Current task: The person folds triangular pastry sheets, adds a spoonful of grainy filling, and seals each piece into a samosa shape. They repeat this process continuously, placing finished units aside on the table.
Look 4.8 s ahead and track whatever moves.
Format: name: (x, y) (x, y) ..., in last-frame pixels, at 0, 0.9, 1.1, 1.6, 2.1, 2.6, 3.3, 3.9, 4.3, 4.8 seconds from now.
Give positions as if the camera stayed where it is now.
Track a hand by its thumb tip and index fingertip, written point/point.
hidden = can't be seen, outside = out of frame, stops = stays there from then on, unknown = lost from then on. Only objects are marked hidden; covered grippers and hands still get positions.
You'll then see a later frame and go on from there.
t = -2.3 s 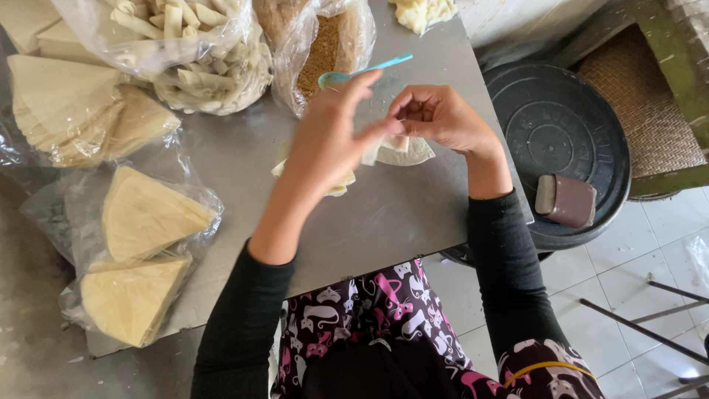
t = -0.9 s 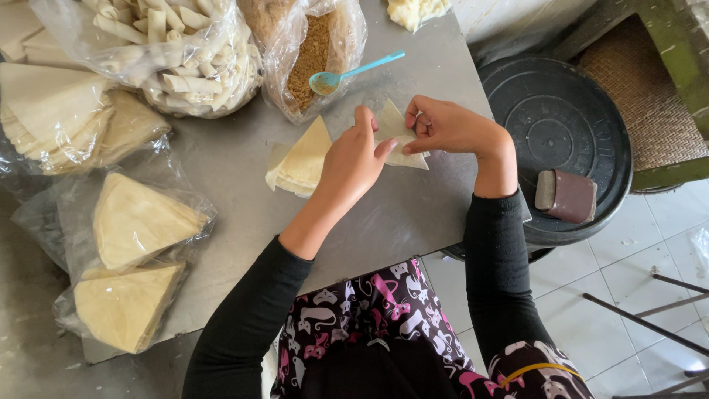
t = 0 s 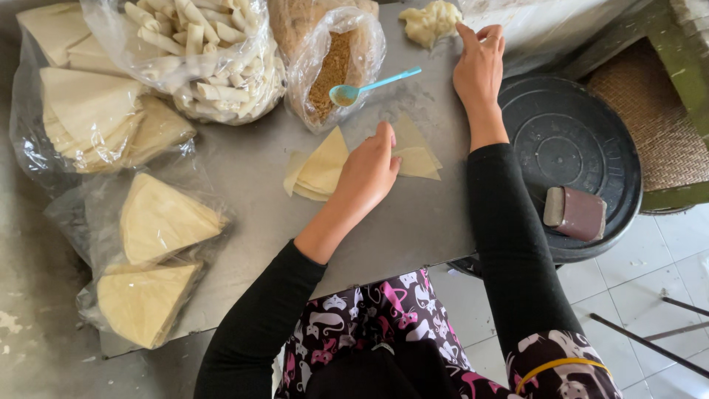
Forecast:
light blue plastic spoon: (369, 86) (369, 86) (369, 86) (369, 86) (369, 86) (369, 86) (369, 86) (369, 86) (369, 86) (344, 94)
left hand: (398, 158)/(389, 139) (398, 155)/(383, 133) (400, 155)/(384, 133) (398, 157)/(381, 126) (397, 156)/(382, 130) (397, 156)/(384, 132) (395, 155)/(384, 126) (395, 155)/(384, 132) stops
right hand: (468, 48)/(459, 25) (437, 133)/(418, 121) (441, 140)/(407, 124) (441, 130)/(422, 130) (438, 132)/(419, 124) (438, 127)/(400, 126) (436, 127)/(409, 115) (438, 140)/(412, 132) (442, 142)/(426, 143) (378, 89)/(384, 68)

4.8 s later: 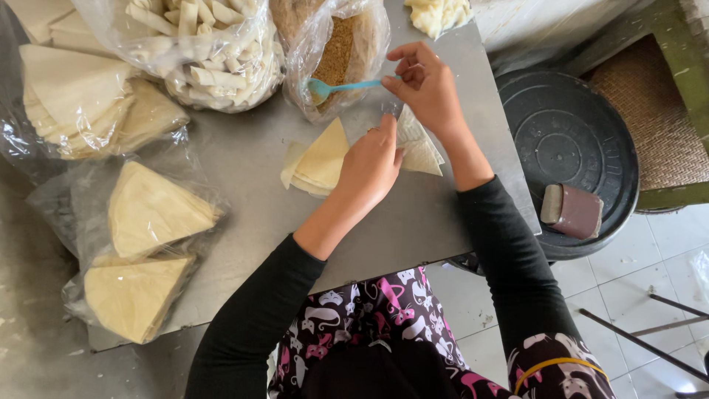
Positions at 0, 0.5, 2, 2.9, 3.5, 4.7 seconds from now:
light blue plastic spoon: (348, 86) (355, 77) (448, 149) (453, 150) (387, 55) (359, 81)
left hand: (400, 152)/(390, 130) (401, 151)/(391, 134) (406, 163)/(386, 127) (408, 169)/(390, 137) (397, 156)/(389, 138) (384, 159)/(388, 135)
right hand: (384, 82)/(391, 60) (390, 67)/(380, 61) (493, 158)/(481, 150) (495, 158)/(483, 153) (439, 56)/(425, 49) (465, 166)/(447, 153)

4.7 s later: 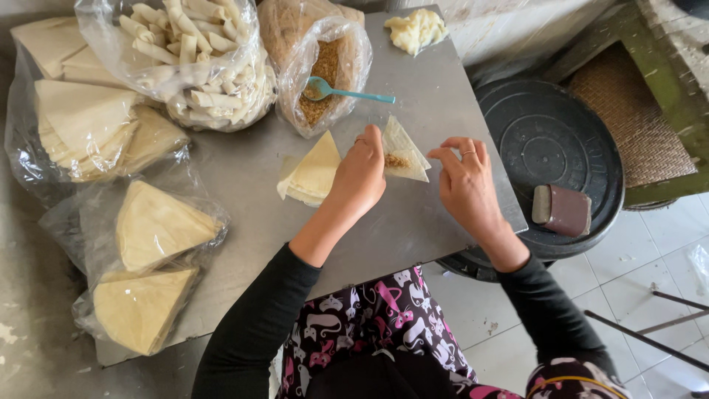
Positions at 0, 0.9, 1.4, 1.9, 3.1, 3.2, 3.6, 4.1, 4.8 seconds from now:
triangular pastry sheet: (402, 154) (398, 153) (401, 154) (400, 152) (394, 141) (393, 144) (396, 142) (395, 143) (391, 138)
left hand: (372, 164)/(374, 141) (375, 159)/(374, 139) (377, 160)/(374, 138) (381, 160)/(381, 140) (384, 163)/(386, 157) (387, 167)/(385, 154) (390, 157)/(378, 152) (390, 155)/(378, 152) (382, 140)/(376, 143)
right hand: (448, 167)/(430, 155) (423, 157)/(402, 125) (435, 156)/(418, 120) (423, 165)/(429, 155) (401, 165)/(400, 157) (403, 161)/(403, 148) (400, 156)/(412, 140) (404, 156)/(408, 150) (402, 144)/(404, 139)

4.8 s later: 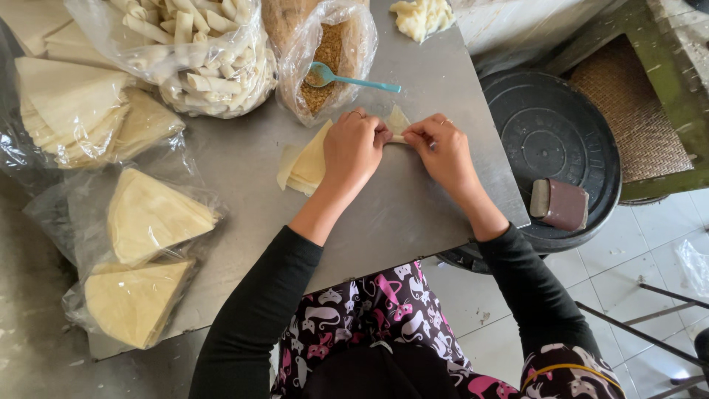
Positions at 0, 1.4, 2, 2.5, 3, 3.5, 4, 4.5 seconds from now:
triangular pastry sheet: hidden hidden (335, 183) (383, 105) (392, 100) (433, 79) (406, 136) (403, 138)
triangular pastry sheet: hidden hidden hidden hidden hidden (354, 131) (312, 140) (312, 140)
left hand: (387, 132)/(381, 135) (396, 122)/(389, 114) (310, 46)/(279, 23) (363, 73)/(350, 74) (393, 113)/(390, 91) (350, 133)/(350, 128) (391, 140)/(368, 129) (393, 147)/(380, 140)
right hand: (408, 136)/(411, 131) (262, 9)/outside (330, 171)/(324, 163) (403, 96)/(393, 98) (397, 101)/(389, 103) (454, 96)/(449, 93) (448, 47)/(433, 22) (444, 58)/(418, 43)

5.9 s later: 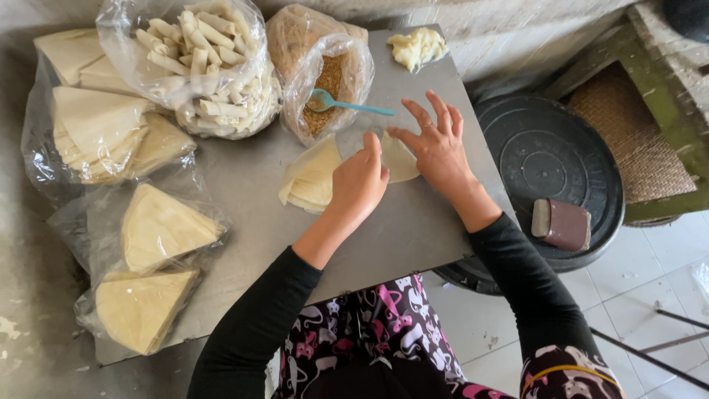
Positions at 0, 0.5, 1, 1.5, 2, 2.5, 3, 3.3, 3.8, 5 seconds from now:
light blue plastic spoon: (346, 105) (346, 105) (346, 105) (346, 105) (339, 97) (344, 107) (413, 123) (431, 159) (378, 72) (346, 102)
left hand: (384, 169)/(370, 142) (386, 169)/(371, 138) (384, 169)/(371, 141) (385, 167)/(371, 141) (384, 165)/(374, 146) (385, 168)/(374, 145) (389, 171)/(371, 144) (394, 174)/(372, 145) (394, 174)/(374, 145) (394, 155)/(390, 154)
right hand: (419, 144)/(393, 133) (418, 145)/(386, 131) (420, 148)/(392, 136) (411, 152)/(391, 147) (366, 100)/(369, 79) (368, 107)/(378, 89) (446, 128)/(454, 114) (464, 166)/(473, 151) (409, 89)/(421, 69) (415, 159)/(416, 138)

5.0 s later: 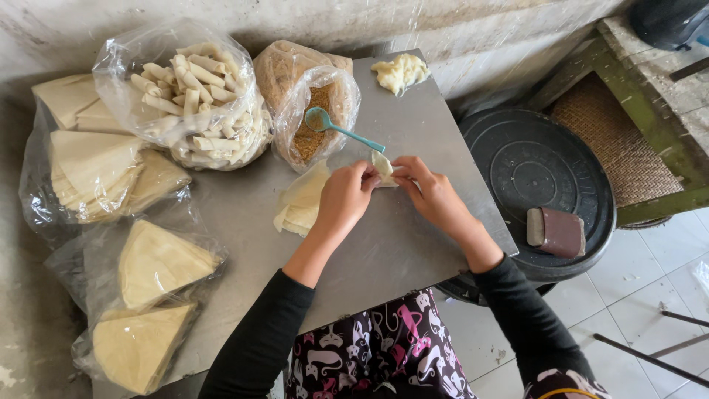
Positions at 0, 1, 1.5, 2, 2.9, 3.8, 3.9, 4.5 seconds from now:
triangular pastry sheet: hidden hidden hidden hidden (295, 195) (340, 143) (382, 107) (395, 177)
left hand: (378, 177)/(374, 176) (370, 171)/(362, 171) (370, 170)/(361, 169) (365, 150)/(353, 140) (412, 215)/(414, 217) (426, 231)/(431, 223) (423, 222)/(425, 212) (373, 188)/(361, 183)
right hand: (398, 180)/(398, 160) (384, 168)/(394, 167) (382, 166)/(380, 159) (391, 153)/(367, 126) (257, 131)/(258, 116) (370, 128)/(366, 124) (406, 102)/(404, 98) (408, 151)/(409, 136)

